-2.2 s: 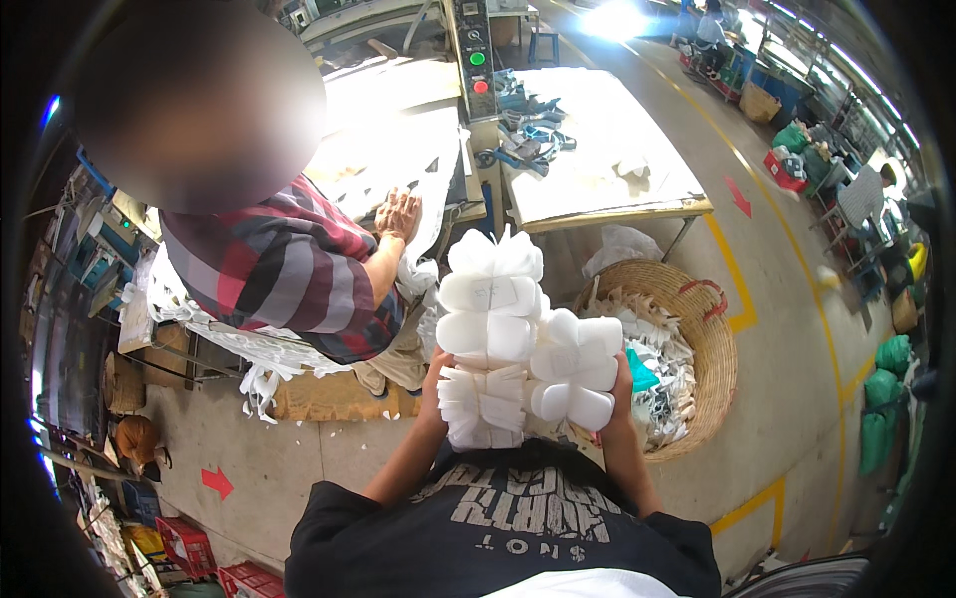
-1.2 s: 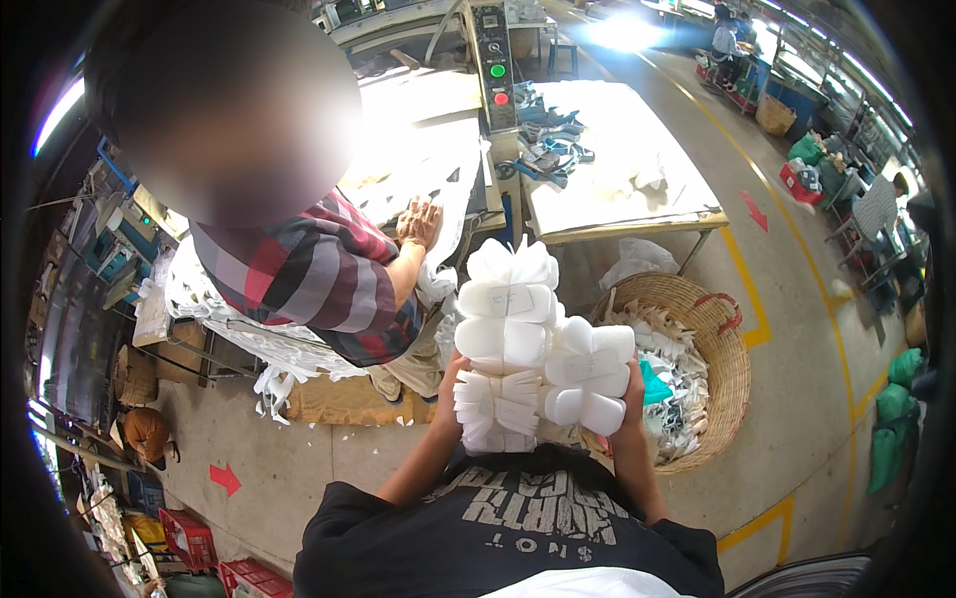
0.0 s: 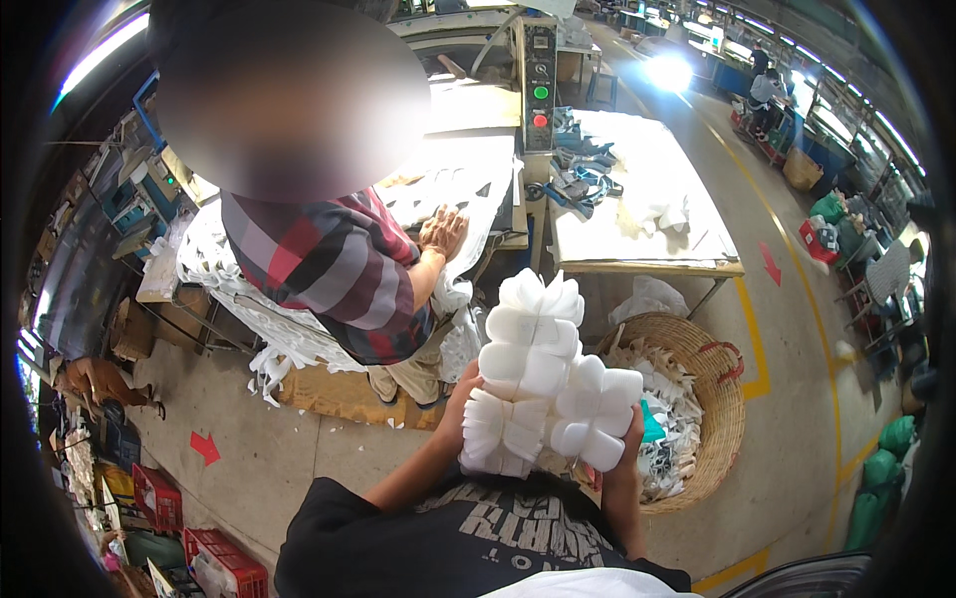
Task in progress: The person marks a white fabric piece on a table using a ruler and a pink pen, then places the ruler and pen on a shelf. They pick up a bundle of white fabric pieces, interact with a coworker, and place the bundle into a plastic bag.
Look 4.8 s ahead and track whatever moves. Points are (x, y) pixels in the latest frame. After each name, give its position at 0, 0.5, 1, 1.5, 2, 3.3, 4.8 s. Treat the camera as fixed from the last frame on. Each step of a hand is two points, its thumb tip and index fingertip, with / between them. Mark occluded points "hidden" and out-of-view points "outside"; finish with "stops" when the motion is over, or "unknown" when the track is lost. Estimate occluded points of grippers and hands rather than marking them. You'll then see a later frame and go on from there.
tall stack of tied white fabric pieces: (523, 371) (506, 366) (491, 367) (484, 366) (496, 365) (515, 371) (519, 361)
left hand: (488, 382)/(504, 367) (466, 388)/(474, 373) (457, 385)/(468, 367) (457, 380)/(471, 365) (461, 370)/(477, 361) (484, 380)/(495, 367) (488, 366)/(503, 348)
right hand: (629, 400)/(614, 382) (633, 399)/(619, 379) (639, 395)/(628, 367) (640, 404)/(630, 366) (636, 398)/(630, 366) (635, 405)/(630, 374) (631, 397)/(624, 374)

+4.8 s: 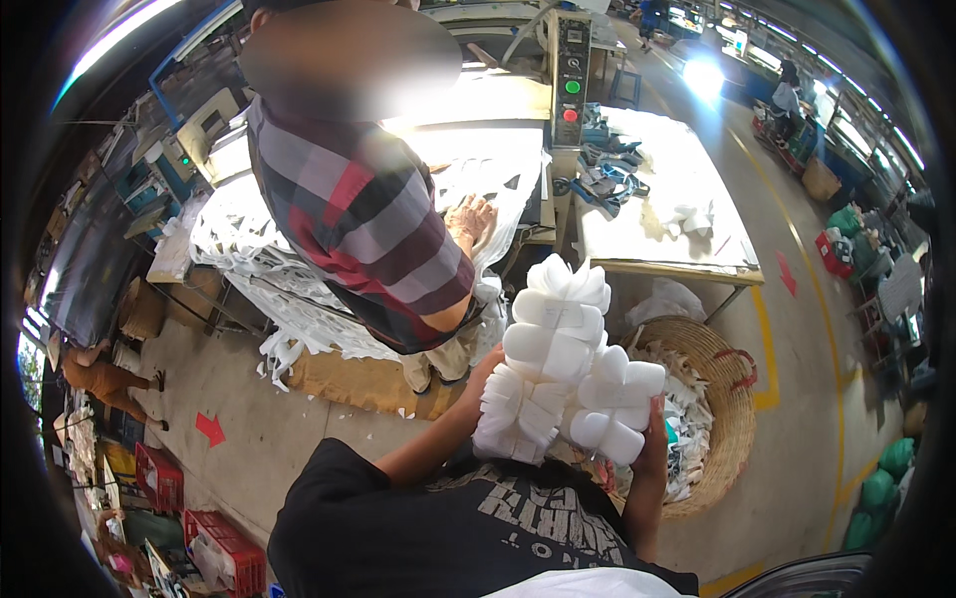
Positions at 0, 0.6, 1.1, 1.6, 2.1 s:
small tied bundle of white fabric pieces: (614, 404) (626, 405) (644, 386) stops
tall stack of tied white fabric pieces: (544, 356) (569, 342) (576, 336) stops
left hand: (513, 359)/(528, 342) (536, 328)/(553, 324) (535, 324)/(556, 315) (537, 329)/(556, 320) (539, 332)/(557, 323)
right hand: (654, 398)/(647, 374) (665, 402)/(660, 382) (682, 378)/(673, 359) stops

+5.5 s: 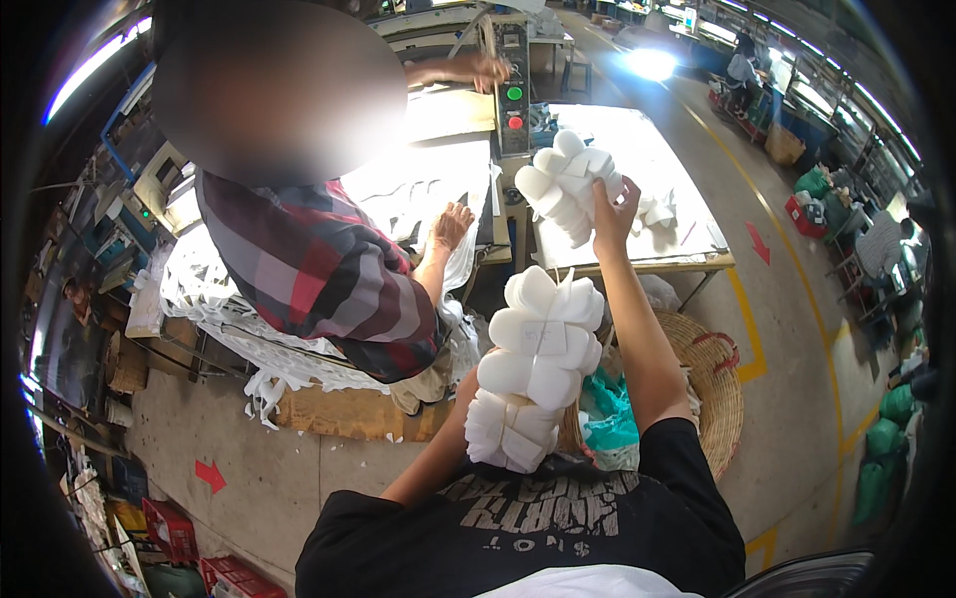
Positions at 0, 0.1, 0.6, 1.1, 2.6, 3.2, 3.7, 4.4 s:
small tied bundle of white fabric pieces: (568, 184) (567, 183) (567, 189) (568, 195) (540, 196) (592, 227) stops
tall stack of tied white fabric pieces: hidden (534, 367) (534, 369) (532, 368) (535, 368) (533, 364) (555, 365) (568, 378)
right hand: (595, 181)/(618, 176) (595, 182)/(618, 177) (595, 185)/(614, 183) (593, 191)/(614, 189) (568, 200)/(576, 171) (587, 364)/(583, 367) (602, 495)/(603, 496) (597, 493)/(593, 493)

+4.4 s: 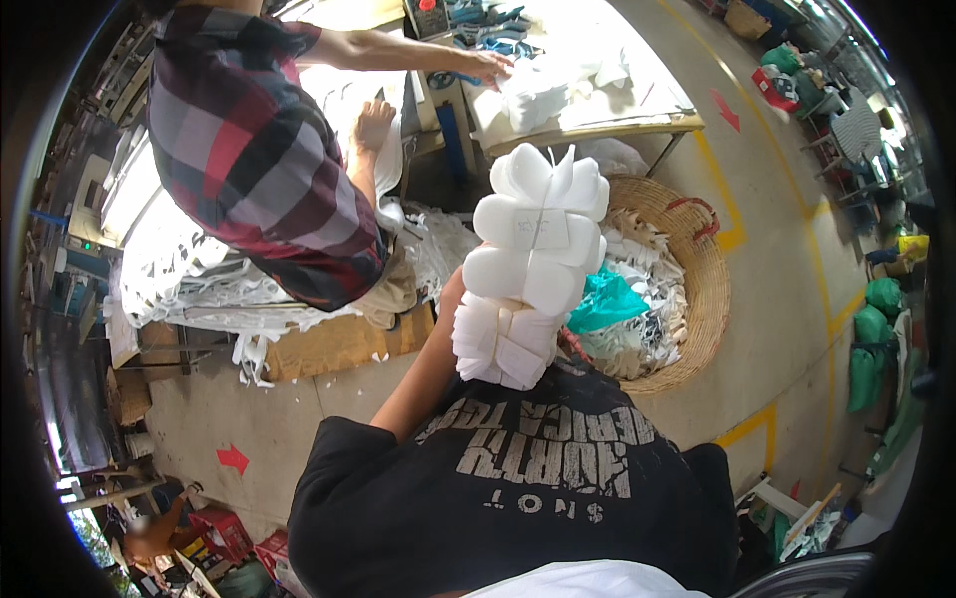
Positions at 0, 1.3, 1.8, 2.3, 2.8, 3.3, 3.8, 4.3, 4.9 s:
tall stack of tied white fabric pieces: (529, 265) hidden hidden hidden hidden hidden (492, 314) hidden hidden
right hand: (590, 379)/(586, 380) (562, 345)/(570, 357) (563, 343)/(570, 357) (562, 343)/(568, 356) (560, 344)/(561, 351) (565, 345)/(564, 351) (569, 343)/(571, 343) (575, 357)/(582, 349) (763, 407)/(764, 384)

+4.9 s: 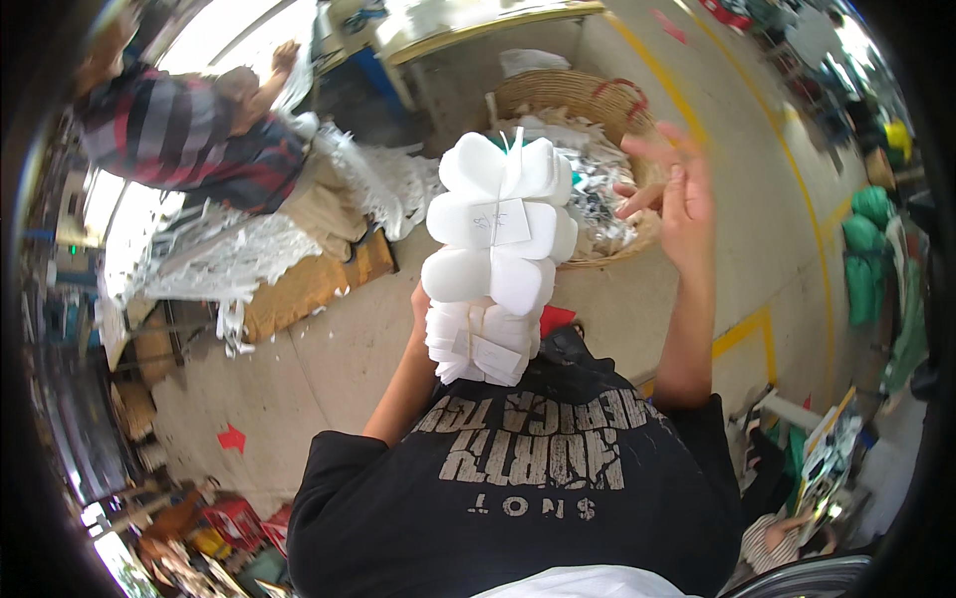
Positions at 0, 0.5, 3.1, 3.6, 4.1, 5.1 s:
right hand: (673, 175)/(658, 143) (873, 371)/(870, 370) unknown

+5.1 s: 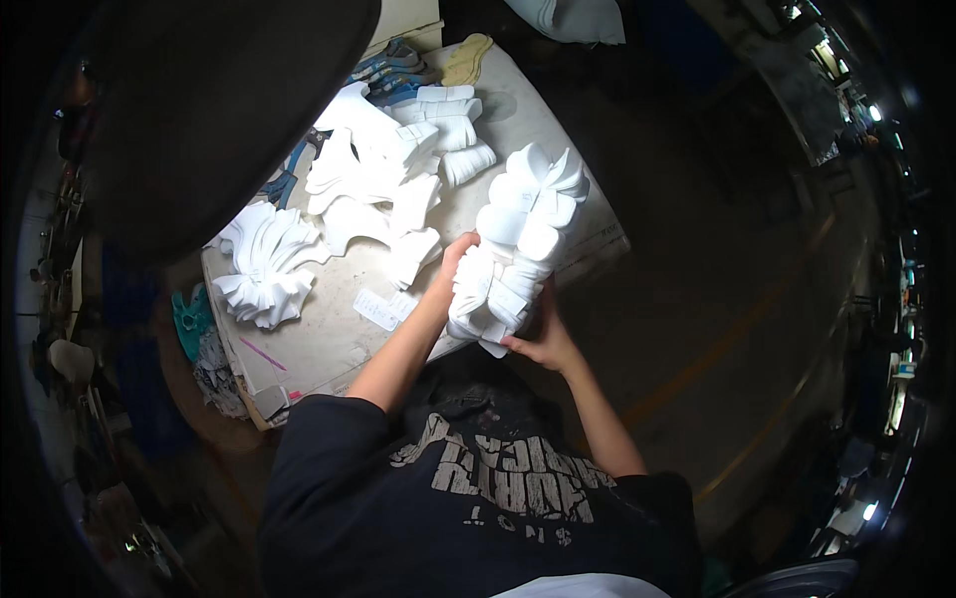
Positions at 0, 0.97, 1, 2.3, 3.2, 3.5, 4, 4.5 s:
tall stack of tied white fabric pieces: (517, 247) (527, 225) stops
translucent plastic bag with white pieces: (352, 371) (352, 371) (352, 371) (352, 371) (352, 371) (386, 379) (353, 442) (391, 488)
left hand: (482, 240)/(499, 241) (426, 245)/(441, 232) (418, 258)/(434, 245) (418, 483)/(421, 476) (345, 512)/(343, 502) outside (267, 539)/(264, 530) (360, 448)/(351, 441)
right hand: (500, 342)/(548, 267) (546, 306)/(543, 305) (553, 307)/(541, 317) (396, 404)/(398, 399) (379, 356)/(379, 347) (419, 366)/(418, 360) (406, 448)/(407, 443) (465, 520)/(466, 512)

